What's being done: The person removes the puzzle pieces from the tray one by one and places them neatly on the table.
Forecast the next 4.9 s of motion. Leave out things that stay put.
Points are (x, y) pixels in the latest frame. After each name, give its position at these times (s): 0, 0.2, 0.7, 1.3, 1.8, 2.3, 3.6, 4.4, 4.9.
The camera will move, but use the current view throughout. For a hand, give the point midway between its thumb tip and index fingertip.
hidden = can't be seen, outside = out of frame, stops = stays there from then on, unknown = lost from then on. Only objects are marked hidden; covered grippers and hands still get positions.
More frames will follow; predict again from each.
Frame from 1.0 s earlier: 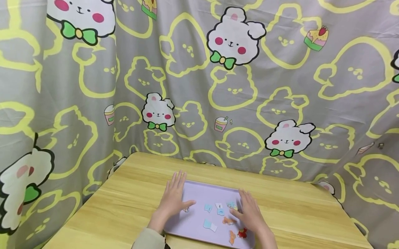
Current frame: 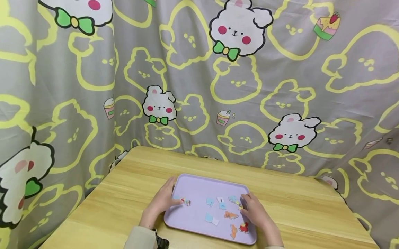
blue and yellow puzzle piece: (235, 201) (235, 201) (235, 201) (236, 199) (236, 200) (237, 199) (240, 196) (248, 198) (253, 198)
right hand: (242, 205) (242, 206) (242, 208) (241, 209) (241, 210) (241, 209) (244, 206) (252, 207) (257, 208)

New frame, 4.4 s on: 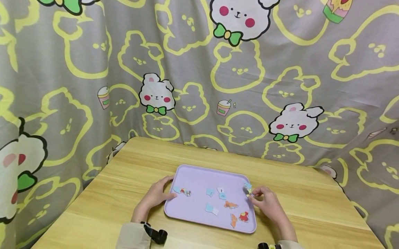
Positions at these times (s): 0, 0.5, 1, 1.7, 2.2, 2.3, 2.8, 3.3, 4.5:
blue and yellow puzzle piece: (248, 190) (253, 190) (258, 192) (261, 193) (261, 195) (261, 195) (260, 195) (260, 195) hidden
right hand: (252, 198) (257, 200) (262, 201) (265, 204) (265, 205) (265, 205) (265, 205) (264, 204) (245, 200)

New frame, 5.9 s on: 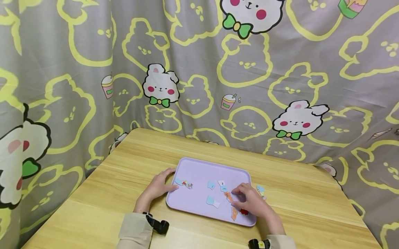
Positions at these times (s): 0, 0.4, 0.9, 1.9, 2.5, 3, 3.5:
orange puzzle piece with dark markings: (229, 197) (229, 197) (228, 196) (229, 191) (233, 188) (238, 188) (241, 188)
right hand: (232, 200) (229, 199) (228, 199) (230, 194) (234, 192) (240, 193) (243, 193)

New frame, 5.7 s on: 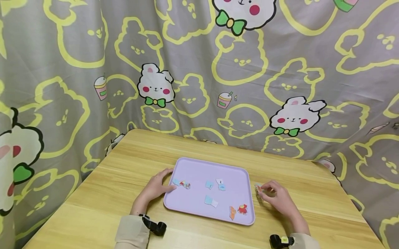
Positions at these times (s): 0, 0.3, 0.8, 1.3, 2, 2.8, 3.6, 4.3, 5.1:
orange puzzle piece with dark markings: (259, 188) (263, 189) (266, 191) stops
right hand: (261, 192) (264, 193) (268, 194) (272, 195) (273, 196) (271, 196) (271, 195) (261, 196) (244, 205)

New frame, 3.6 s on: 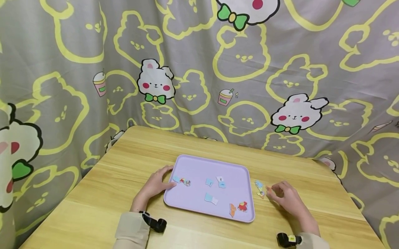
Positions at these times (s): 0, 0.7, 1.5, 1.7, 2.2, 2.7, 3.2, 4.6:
orange puzzle piece: (233, 210) (233, 210) (233, 210) (233, 210) (233, 209) (230, 208) (229, 208) (227, 201)
right hand: (271, 193) (261, 194) (244, 203) (241, 204) (234, 209) (233, 212) (231, 210) (229, 206)

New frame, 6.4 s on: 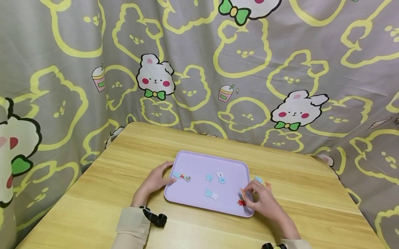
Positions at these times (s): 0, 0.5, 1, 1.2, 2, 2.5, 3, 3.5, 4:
orange puzzle piece: (243, 193) (253, 191) (258, 190) (261, 190) (268, 189) (273, 190) (276, 190) stops
right hand: (246, 198) (255, 195) (261, 194) (263, 194) (270, 194) (276, 194) (279, 193) stops

